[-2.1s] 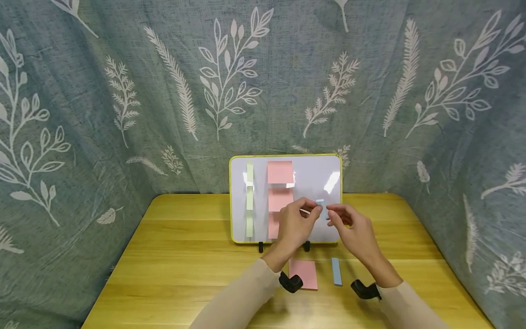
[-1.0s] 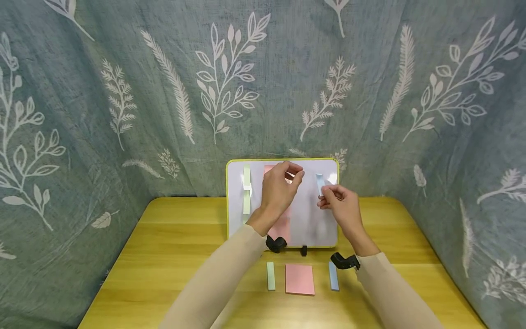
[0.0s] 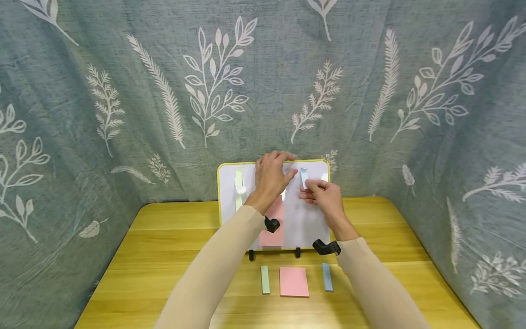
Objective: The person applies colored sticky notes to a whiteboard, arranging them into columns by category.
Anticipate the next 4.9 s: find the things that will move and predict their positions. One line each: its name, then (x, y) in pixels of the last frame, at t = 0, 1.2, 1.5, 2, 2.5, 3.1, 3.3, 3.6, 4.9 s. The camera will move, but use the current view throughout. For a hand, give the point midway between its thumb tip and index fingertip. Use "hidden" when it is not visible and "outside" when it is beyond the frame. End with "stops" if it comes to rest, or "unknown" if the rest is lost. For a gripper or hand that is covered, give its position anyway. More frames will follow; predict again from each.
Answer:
left hand: (301, 165) (303, 163) (304, 162) (306, 163) (305, 161) (298, 160) (295, 161) (297, 168) (296, 224)
right hand: (310, 181) (307, 181) (307, 181) (307, 182) (307, 184) (310, 186) (311, 189) (311, 195) (322, 237)

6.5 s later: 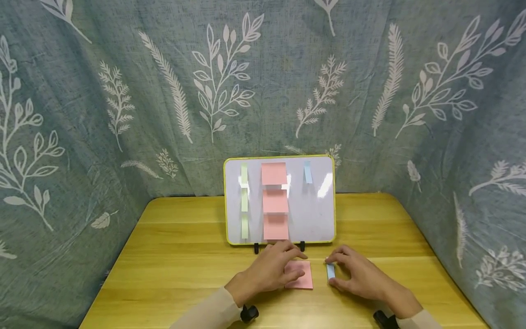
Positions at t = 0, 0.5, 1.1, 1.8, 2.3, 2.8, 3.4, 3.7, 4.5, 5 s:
blue sticky note strip: (330, 271) (331, 265) (331, 258) (331, 256) (331, 257) (333, 255) (333, 252) (334, 250) (336, 245) (338, 236)
left hand: (310, 261) (317, 261) (333, 256) stops
right hand: (331, 268) (334, 260) (334, 253) (336, 251) (336, 252) (340, 248) (341, 243) (341, 241) (343, 235) (345, 230)

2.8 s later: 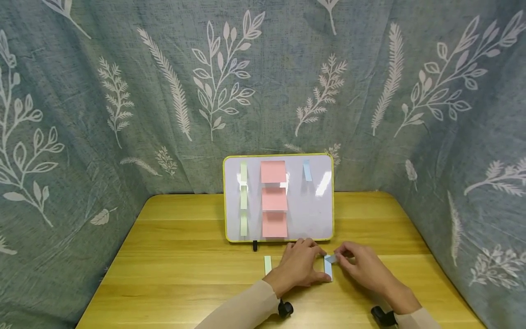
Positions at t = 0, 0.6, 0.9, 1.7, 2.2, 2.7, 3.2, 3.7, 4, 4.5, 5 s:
blue sticky note strip: (330, 259) (331, 256) (332, 253) (334, 249) (336, 239) (339, 233) (335, 231) (328, 224) (320, 220) (312, 219) (309, 219)
left hand: (333, 262) (333, 262) (333, 261) (332, 261) (333, 261) (333, 262) (332, 260) (322, 241) (315, 230) (314, 216) (313, 214)
right hand: (338, 252) (339, 247) (340, 244) (341, 239) (344, 233) (346, 231) (345, 229) (340, 225) (334, 223) (323, 223) (318, 225)

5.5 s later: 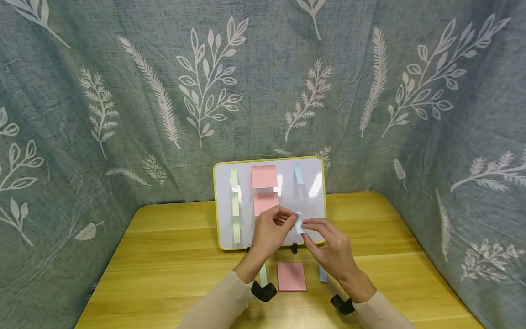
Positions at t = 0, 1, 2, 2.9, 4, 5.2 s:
blue sticky note strip: (299, 224) (297, 216) (303, 206) (301, 205) stops
left hand: (302, 214) (300, 209) (297, 199) (299, 195) stops
right hand: (307, 226) (303, 218) (309, 207) stops

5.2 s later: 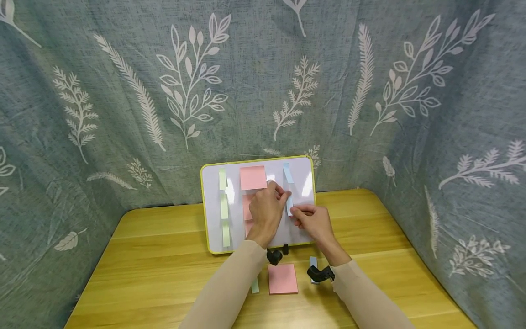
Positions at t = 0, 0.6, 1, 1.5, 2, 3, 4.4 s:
left hand: (291, 192) (292, 198) (294, 206) (295, 226) (296, 247) (306, 261) (312, 261)
right hand: (296, 206) (297, 209) (300, 214) (306, 227) (311, 246) (313, 263) (315, 258)

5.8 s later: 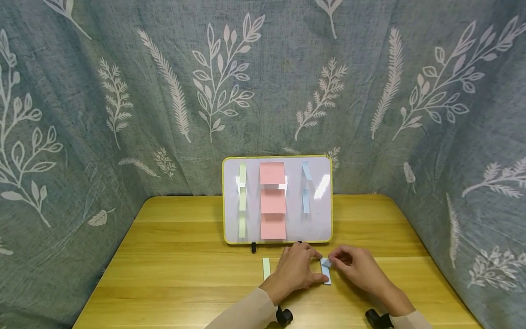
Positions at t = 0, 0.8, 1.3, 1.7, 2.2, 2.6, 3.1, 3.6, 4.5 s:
blue sticky note strip: (326, 262) (327, 259) (327, 258) (329, 255) (331, 248) (337, 241) (329, 240) (317, 237) (311, 240)
left hand: (329, 264) (329, 264) (329, 267) (329, 267) (329, 268) (329, 266) (324, 252) (317, 238) (314, 233)
right hand: (333, 255) (333, 250) (335, 249) (337, 244) (341, 238) (345, 233) (339, 234) (327, 238) (320, 245)

